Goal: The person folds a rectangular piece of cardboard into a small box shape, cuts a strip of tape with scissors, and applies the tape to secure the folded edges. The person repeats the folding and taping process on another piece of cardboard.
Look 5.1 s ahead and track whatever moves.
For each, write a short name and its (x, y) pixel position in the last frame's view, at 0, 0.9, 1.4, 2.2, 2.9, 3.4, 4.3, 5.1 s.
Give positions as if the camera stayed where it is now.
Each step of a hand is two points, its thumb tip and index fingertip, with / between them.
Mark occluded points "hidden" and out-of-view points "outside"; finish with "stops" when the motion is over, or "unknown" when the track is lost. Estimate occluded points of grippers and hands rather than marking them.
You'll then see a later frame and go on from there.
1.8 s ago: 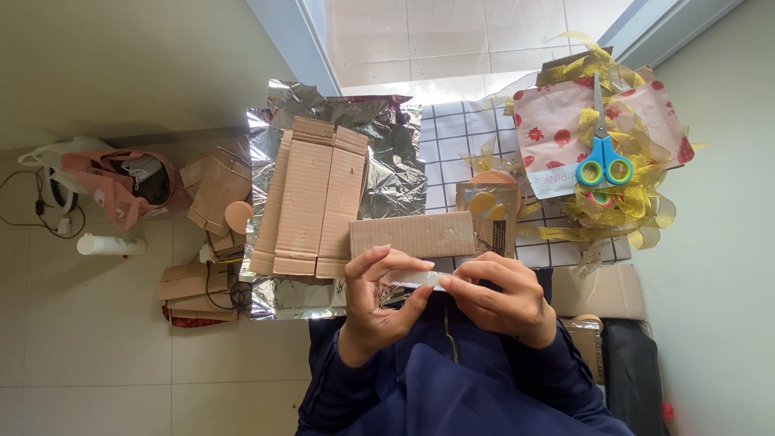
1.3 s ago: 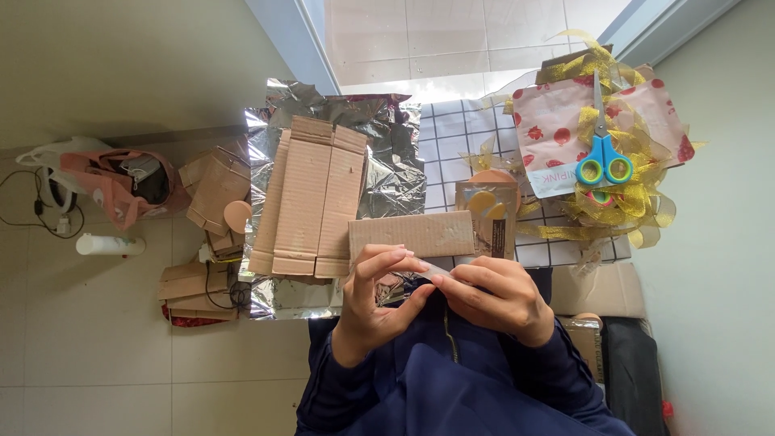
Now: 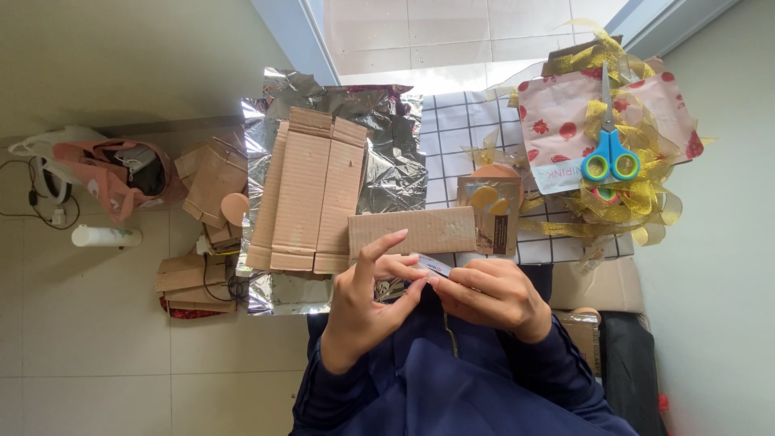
roll of clear tape: (436, 268) (444, 288) (448, 277) (464, 268) (489, 266) (503, 250) (510, 228) (506, 228)
left hand: (424, 279)/(404, 234) (438, 260)/(418, 257) (428, 257)/(409, 247) (445, 256)/(425, 222) (471, 261)/(443, 215) (475, 248)/(448, 220) (469, 233)/(447, 209) (461, 230)/(448, 202)
right hand: (442, 283)/(439, 286) (445, 260)/(436, 234) (459, 261)/(453, 265) (473, 262)/(464, 264) (503, 271)/(484, 277) (507, 254)/(501, 252) (500, 232)/(494, 235) (489, 232)/(484, 235)

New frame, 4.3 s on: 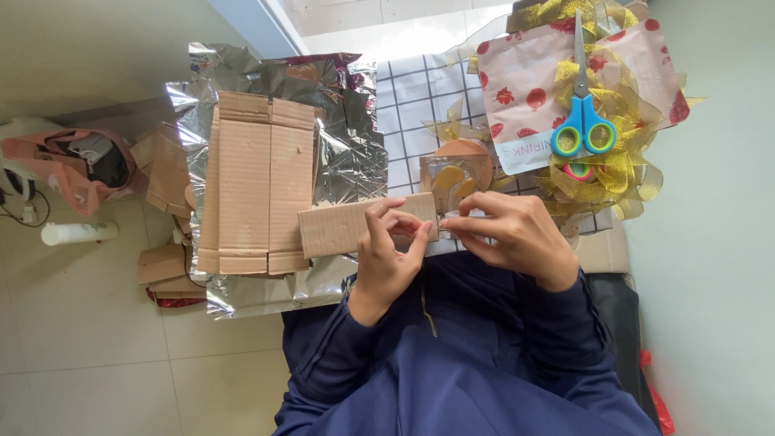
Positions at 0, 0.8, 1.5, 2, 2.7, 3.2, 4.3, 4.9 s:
left hand: (427, 224)/(400, 201) (420, 221)/(402, 192) (419, 219)/(403, 188) (420, 220)/(403, 187) (412, 216)/(398, 187) stops
right hand: (458, 225)/(451, 229) (448, 223)/(442, 227) (447, 222)/(441, 226) (447, 222)/(441, 226) (447, 220)/(445, 227) (448, 220)/(445, 227) (448, 220)/(440, 225) (441, 223)/(437, 224)

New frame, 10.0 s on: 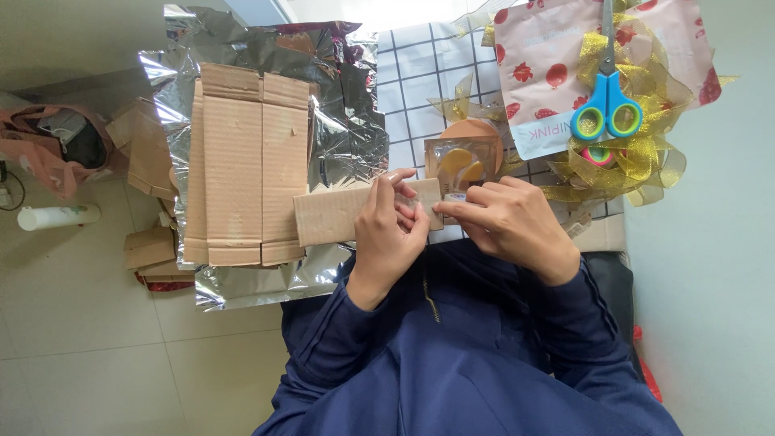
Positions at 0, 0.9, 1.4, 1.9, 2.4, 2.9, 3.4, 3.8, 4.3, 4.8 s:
roll of clear tape: (465, 203) (464, 203) (465, 204) (465, 204) (468, 206) (492, 233) (544, 305) (363, 276) (344, 285) (399, 275)
small folded cardboard box: (368, 212) (368, 212) (368, 212) (368, 212) (369, 213) (376, 229) (409, 254) (366, 248) (348, 250) (347, 249)
left hand: (415, 206)/(410, 172) (413, 205)/(410, 173) (414, 206)/(412, 174) (420, 204)/(410, 172) (449, 232)/(437, 178) (457, 243)/(443, 174) (445, 301)/(370, 243) (377, 272)/(315, 213) (333, 269)/(295, 221) (329, 269)/(295, 222)
right hand: (455, 209)/(443, 211) (460, 214)/(435, 211) (460, 216)/(436, 214) (455, 216)/(454, 215) (456, 215)/(460, 214) (466, 229)/(455, 226) (465, 302)/(460, 301) (343, 274)/(319, 278) (322, 276)/(291, 287) (386, 263)/(365, 275)

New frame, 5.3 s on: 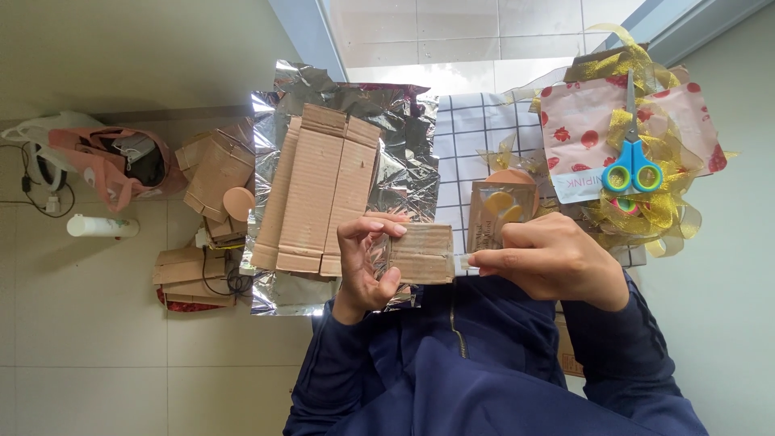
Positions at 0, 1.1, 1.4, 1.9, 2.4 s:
right hand: (484, 259)/(470, 265) (485, 257)/(473, 263) (480, 256)/(470, 263) (469, 256)/(459, 261) (469, 285)/(470, 251)

